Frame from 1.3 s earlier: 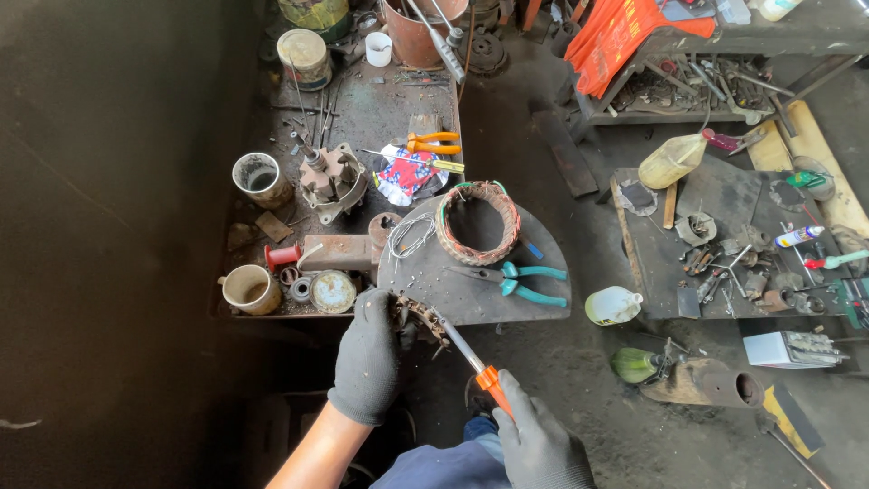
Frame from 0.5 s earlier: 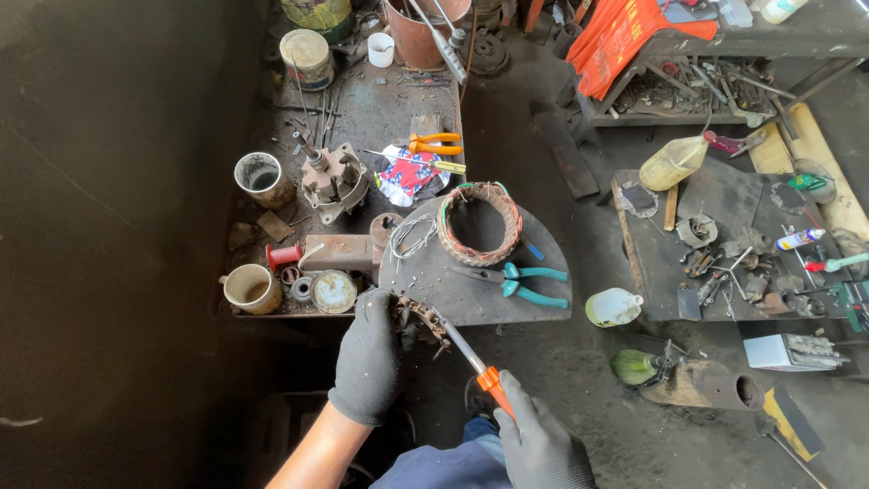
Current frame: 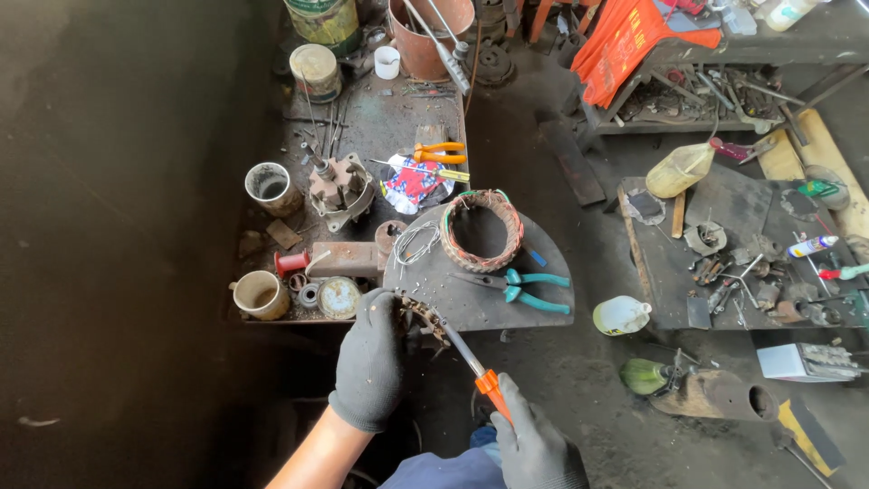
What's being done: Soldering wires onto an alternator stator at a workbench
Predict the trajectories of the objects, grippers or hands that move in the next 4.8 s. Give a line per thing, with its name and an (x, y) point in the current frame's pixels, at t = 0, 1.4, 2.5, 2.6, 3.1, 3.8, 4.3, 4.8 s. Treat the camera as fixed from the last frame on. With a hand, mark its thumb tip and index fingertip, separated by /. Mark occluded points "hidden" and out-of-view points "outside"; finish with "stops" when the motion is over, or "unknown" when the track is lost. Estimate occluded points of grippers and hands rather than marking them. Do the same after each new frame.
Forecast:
orange-handled soldering iron: (483, 378) (505, 373) (491, 395) (489, 393) (442, 358) (365, 272) (373, 255) (368, 259)
curved metal alternator rectifier: (421, 316) (400, 295) (378, 319) (375, 317) (289, 331) (166, 282) (197, 261) (204, 271)
left hand: (427, 333)/(400, 311) (375, 296)/(367, 279) (356, 319)/(349, 311) (348, 320)/(344, 306) (262, 343)/(247, 335) (136, 306)/(86, 288) (167, 278)/(133, 265) (165, 289)/(135, 277)
right hand: (497, 418)/(504, 375) (518, 411)/(530, 376) (512, 434)/(516, 396) (509, 434)/(514, 394) (453, 399)/(445, 393) (354, 277)/(361, 276) (367, 261)/(371, 260) (359, 272)/(350, 276)

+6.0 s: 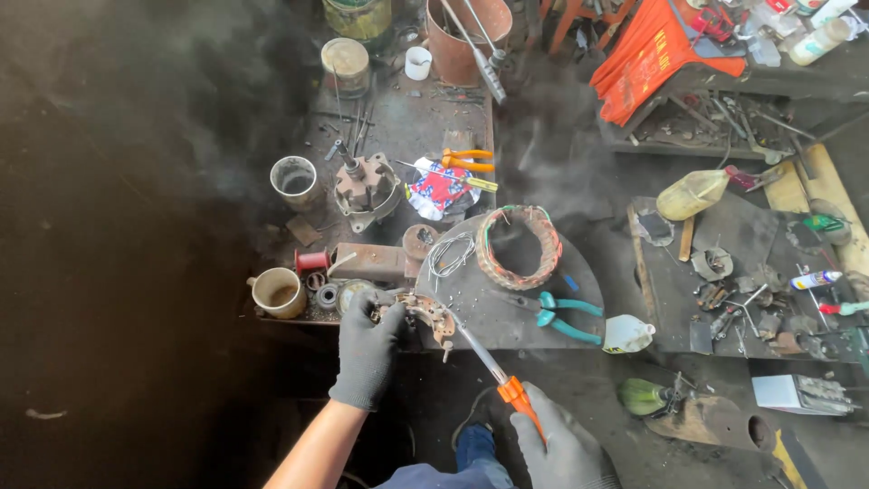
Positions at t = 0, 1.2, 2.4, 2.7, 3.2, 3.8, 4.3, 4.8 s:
orange-handled soldering iron: (506, 384) (506, 383) (510, 395) (509, 393) (514, 394) stops
curved metal alternator rectifier: (424, 310) (425, 312) (435, 318) (436, 318) stops
left hand: (398, 306)/(390, 310) (398, 306)/(392, 306) (413, 326)/(410, 319) (412, 325)/(410, 318) (419, 333)/(416, 323) (421, 337)/(418, 324) (421, 338)/(421, 323) (431, 337)/(426, 321)
right hand: (522, 422)/(530, 385) (522, 419)/(530, 383) (524, 428)/(521, 399) (522, 427)/(528, 394) (525, 429)/(530, 396) (522, 429)/(516, 401) (524, 430)/(531, 397) (526, 436)/(527, 402)

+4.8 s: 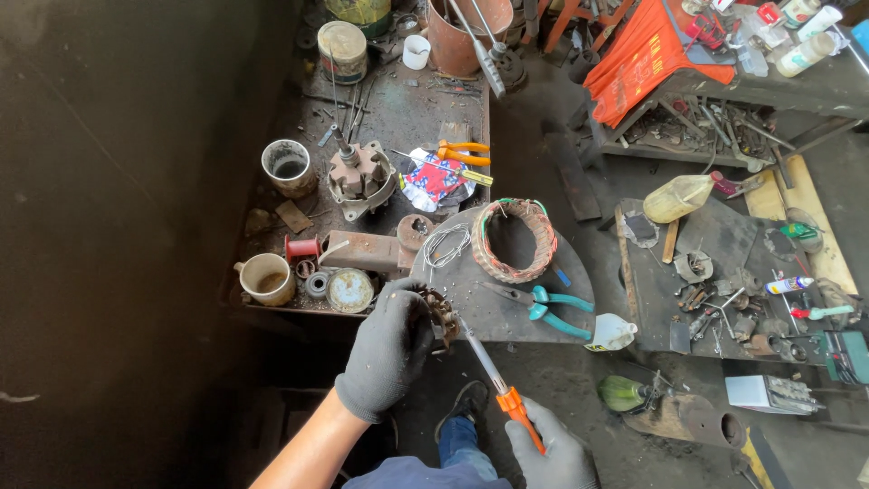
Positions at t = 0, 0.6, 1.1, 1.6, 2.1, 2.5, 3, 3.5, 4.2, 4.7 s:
orange-handled soldering iron: (505, 394) (502, 390) (512, 404) (518, 414) (518, 410) (516, 406) (518, 400) (518, 393) (516, 401) (516, 402)
curved metal alternator rectifier: (440, 311) (439, 310) (442, 316) (440, 319) (447, 320) (437, 344) stops
left hand: (427, 327)/(423, 311) (426, 323)/(423, 301) (434, 335)/(436, 313) (434, 329)/(446, 307) (435, 327)/(459, 304) (449, 311)/(467, 303) stops
right hand: (517, 428)/(518, 396) (514, 428)/(514, 395) (525, 442)/(523, 408) (534, 451)/(539, 410) (534, 450)/(542, 406) (527, 448)/(541, 401) (534, 440)/(541, 396) (541, 432)/(544, 383) (532, 437)/(541, 397) (531, 436)/(540, 395)

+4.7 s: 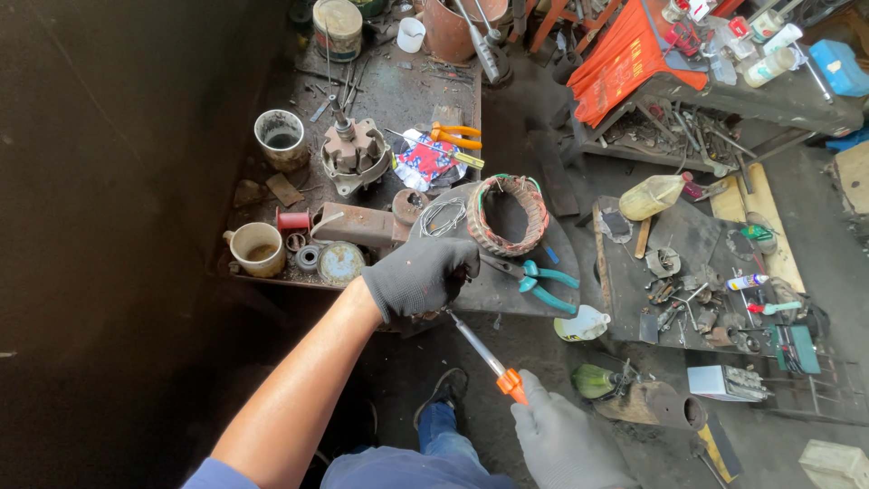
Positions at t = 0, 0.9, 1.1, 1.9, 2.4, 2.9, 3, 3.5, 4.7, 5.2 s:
curved metal alternator rectifier: (426, 316) (428, 313) (429, 311) (429, 311) (423, 318) (422, 317) (421, 317) (420, 317) (468, 269) (457, 284)
left hand: (440, 284)/(464, 277) (443, 280)/(468, 274) (446, 276)/(468, 272) (443, 281)/(470, 270) (454, 285)/(478, 274) (470, 296)/(488, 287) (474, 299)/(491, 290) (465, 289)/(482, 276) (478, 281)/(480, 245) (421, 321)/(434, 294)
right hand: (519, 407)/(527, 370) (519, 403)/(513, 382) (522, 399)/(512, 378) (522, 405)/(533, 369) stops

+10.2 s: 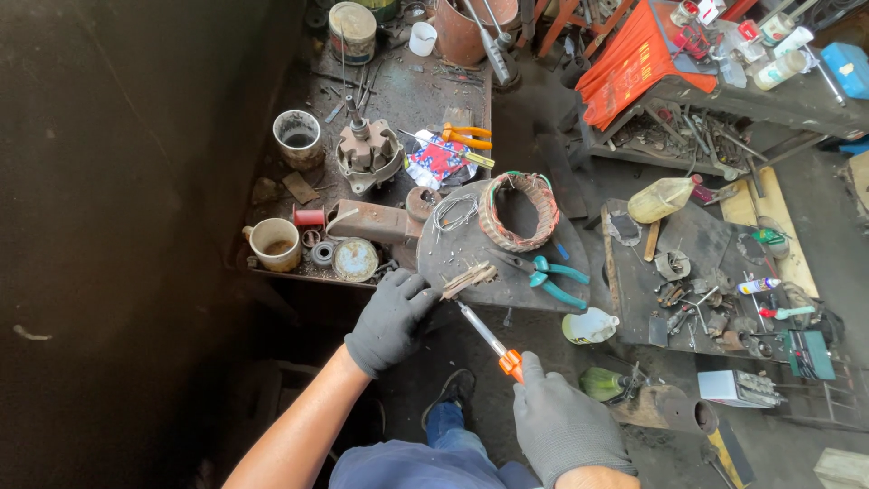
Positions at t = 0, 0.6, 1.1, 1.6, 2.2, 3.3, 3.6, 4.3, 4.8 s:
orange-handled soldering iron: (505, 357) (507, 357) (507, 363) (506, 363) (510, 363) (519, 373) (522, 378) (522, 372) (521, 367)
curved metal alternator rectifier: (466, 280) (462, 275) (463, 272) (462, 272) (463, 272) (466, 263) (451, 267) (429, 263) (422, 265)
left hand: (430, 320)/(443, 294) (436, 306)/(442, 295) (443, 302)/(441, 295) (439, 305)/(442, 293) (432, 311)/(440, 292) (443, 301)/(428, 304) (442, 302)/(426, 313) (445, 300)/(422, 309) (438, 299)/(412, 311)
right hand: (521, 387)/(532, 356) (523, 391)/(531, 364) (521, 385)/(506, 372) (521, 380)/(499, 382) (521, 395)/(529, 362) (532, 405)/(529, 371) (532, 409)/(522, 372) (530, 403)/(520, 363) (537, 392)/(506, 379)

